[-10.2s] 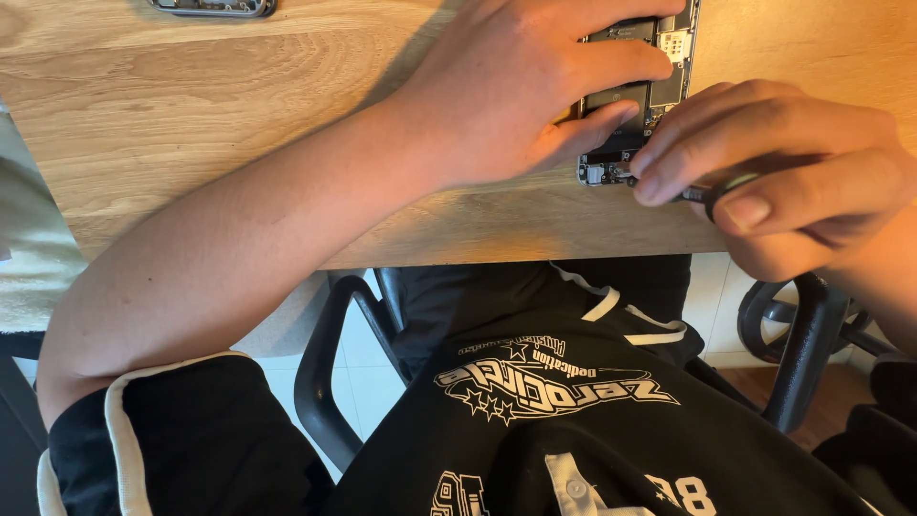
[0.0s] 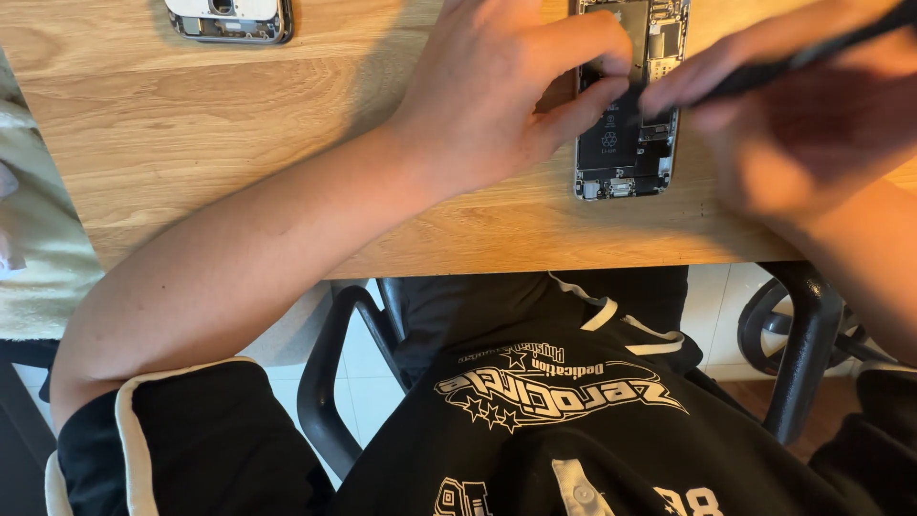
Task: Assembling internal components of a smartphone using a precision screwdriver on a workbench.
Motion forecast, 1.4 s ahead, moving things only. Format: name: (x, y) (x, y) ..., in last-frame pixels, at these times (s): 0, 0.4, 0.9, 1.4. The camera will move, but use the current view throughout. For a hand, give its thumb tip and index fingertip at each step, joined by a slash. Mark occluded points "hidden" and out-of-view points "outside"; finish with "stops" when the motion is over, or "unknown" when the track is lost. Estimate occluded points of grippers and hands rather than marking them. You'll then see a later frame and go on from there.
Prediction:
black precision screwdriver: (785, 64) (649, 164) (639, 168) (747, 87)
left hand: (631, 79)/(612, 81) (604, 69)/(610, 75) (600, 76)/(625, 63) (598, 83)/(620, 71)
right hand: (713, 126)/(675, 100) (634, 197)/(676, 164) (635, 197)/(630, 182) (698, 140)/(652, 113)

